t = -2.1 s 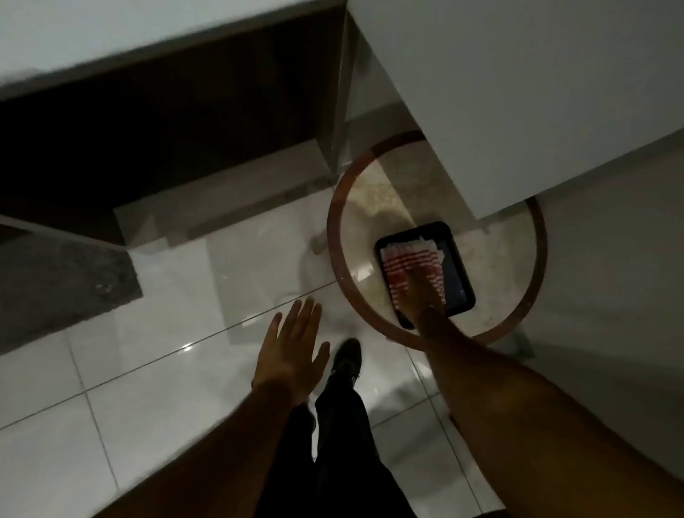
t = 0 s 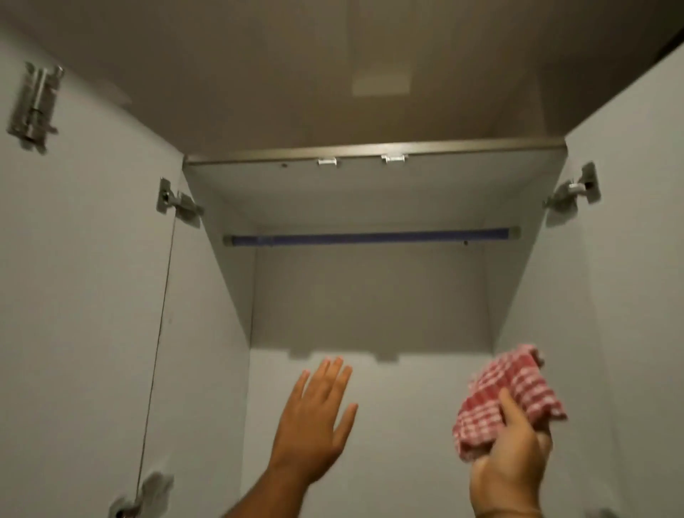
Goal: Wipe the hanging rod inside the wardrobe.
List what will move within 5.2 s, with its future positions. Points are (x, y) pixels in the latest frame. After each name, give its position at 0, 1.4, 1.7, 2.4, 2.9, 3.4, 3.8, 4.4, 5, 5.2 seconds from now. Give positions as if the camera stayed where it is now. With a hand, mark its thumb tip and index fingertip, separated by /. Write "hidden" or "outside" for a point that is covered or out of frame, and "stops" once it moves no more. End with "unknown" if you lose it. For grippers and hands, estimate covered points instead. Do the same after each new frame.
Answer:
red and white checkered rag: (504, 399) (368, 232) (413, 232) (483, 231) (394, 236) (306, 235) (277, 236) (356, 238) (413, 232) (436, 236)
left hand: (351, 404)/(347, 368) (322, 253)/(314, 229) (343, 263)/(335, 227) (356, 255)/(351, 223) (348, 268)/(356, 224) (272, 240)/(264, 205) (249, 233)/(238, 196) (324, 256)/(320, 234) (338, 257)/(337, 225) (340, 266)/(337, 232)
right hand: (506, 395)/(513, 377) (330, 246)/(328, 227) (400, 239)/(401, 224) (465, 243)/(485, 233) (378, 250)/(392, 232) (271, 237)/(269, 224) (248, 237)/(248, 229) (349, 241)/(357, 227) (414, 239)/(413, 218) (425, 260)/(425, 234)

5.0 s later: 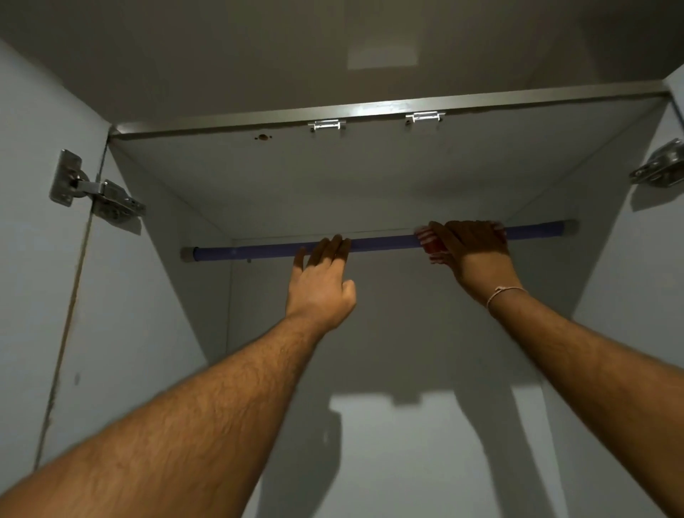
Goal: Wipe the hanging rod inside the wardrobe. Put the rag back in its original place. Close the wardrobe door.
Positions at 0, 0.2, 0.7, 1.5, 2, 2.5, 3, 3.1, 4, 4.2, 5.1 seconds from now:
red and white checkered rag: (440, 241) (474, 243) (460, 398) outside hidden hidden hidden hidden hidden hidden hidden
left hand: (345, 277)/(342, 233) (348, 290)/(342, 243) (382, 430)/(379, 374) outside unknown
right hand: (445, 249)/(442, 222) (464, 276)/(460, 242) (520, 366)/(458, 374) outside unknown

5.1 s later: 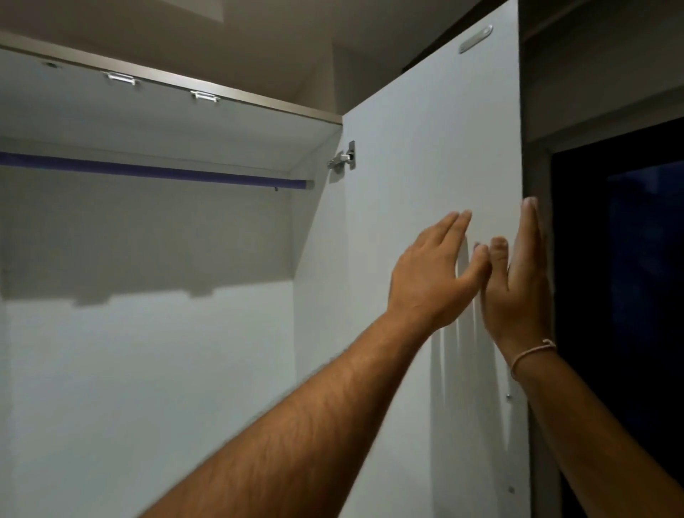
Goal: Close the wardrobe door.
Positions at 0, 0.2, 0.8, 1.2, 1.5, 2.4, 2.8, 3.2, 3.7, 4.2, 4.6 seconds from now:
wardrobe door with keyhole: (433, 203) (434, 206) (336, 182) (290, 256) (287, 266) (55, 269) (55, 269) (55, 269) (268, 305) (276, 305) (277, 306)
wardrobe door with slide bolt: outside outside outside outside outside outside outside outside (21, 318) (34, 323) (35, 323)
left hand: (485, 243)/(463, 205) (511, 235)/(477, 207) (342, 193)/(324, 195) (210, 221)/(204, 226) (199, 231)/(185, 225) unknown
right hand: (501, 237)/(532, 203) (526, 239)/(534, 215) (323, 280)/(330, 252) (193, 303)/(199, 277) (188, 298)/(195, 274) unknown

